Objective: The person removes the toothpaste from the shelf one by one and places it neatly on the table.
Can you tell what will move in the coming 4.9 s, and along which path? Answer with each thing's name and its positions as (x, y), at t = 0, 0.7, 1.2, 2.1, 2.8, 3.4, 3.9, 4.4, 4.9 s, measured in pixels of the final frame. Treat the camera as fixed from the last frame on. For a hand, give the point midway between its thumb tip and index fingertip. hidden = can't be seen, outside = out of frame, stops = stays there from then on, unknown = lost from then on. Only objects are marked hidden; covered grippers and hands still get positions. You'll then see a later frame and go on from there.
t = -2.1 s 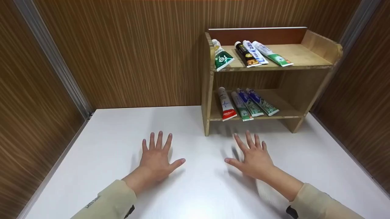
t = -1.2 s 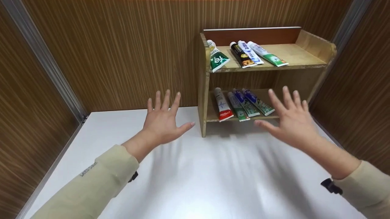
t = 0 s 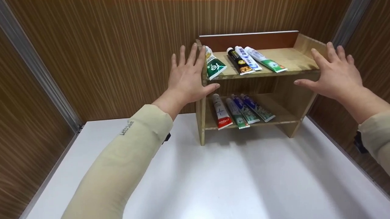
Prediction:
right hand: (308, 64) (310, 65) (312, 63) (311, 63) (310, 64) (304, 63) (293, 67) stops

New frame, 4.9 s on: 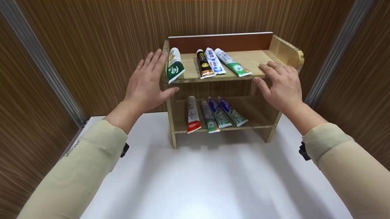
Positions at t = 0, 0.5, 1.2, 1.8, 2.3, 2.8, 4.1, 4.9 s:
dark green and white toothpaste tube: (175, 65) (175, 65) (177, 63) (180, 66) (179, 68) (181, 67) (180, 72) (179, 72)
left hand: (176, 70) (182, 66) (186, 67) (186, 73) (187, 75) (185, 74) (181, 82) (181, 77)

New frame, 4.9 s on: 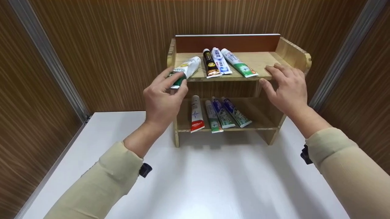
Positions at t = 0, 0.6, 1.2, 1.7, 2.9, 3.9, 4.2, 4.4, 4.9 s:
dark green and white toothpaste tube: (186, 71) (160, 61) (136, 67) (133, 92) (154, 129) (159, 137) (160, 139) stops
left hand: (188, 76) (163, 72) (139, 78) (138, 99) (158, 134) (162, 145) (163, 146) (163, 146) (166, 147)

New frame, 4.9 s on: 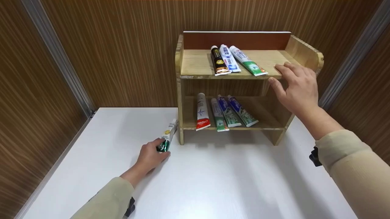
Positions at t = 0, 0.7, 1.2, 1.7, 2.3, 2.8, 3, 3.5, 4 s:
left hand: (171, 144) (174, 145) (174, 145) (174, 143) (166, 141) (163, 125) (166, 117) (188, 96) (222, 69)

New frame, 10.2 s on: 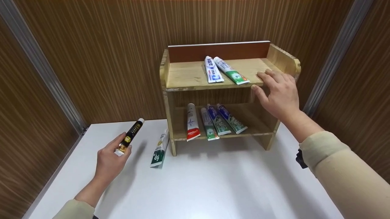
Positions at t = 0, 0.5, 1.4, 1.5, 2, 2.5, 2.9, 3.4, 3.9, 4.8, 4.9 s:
black and gold toothpaste tube: (130, 136) (137, 141) (147, 145) (149, 146) (150, 147) (149, 148) (150, 148) stops
left hand: (132, 139) (139, 142) (150, 145) (152, 146) (152, 150) (150, 153) (151, 153) (154, 153) (155, 153) (152, 150) (153, 146)

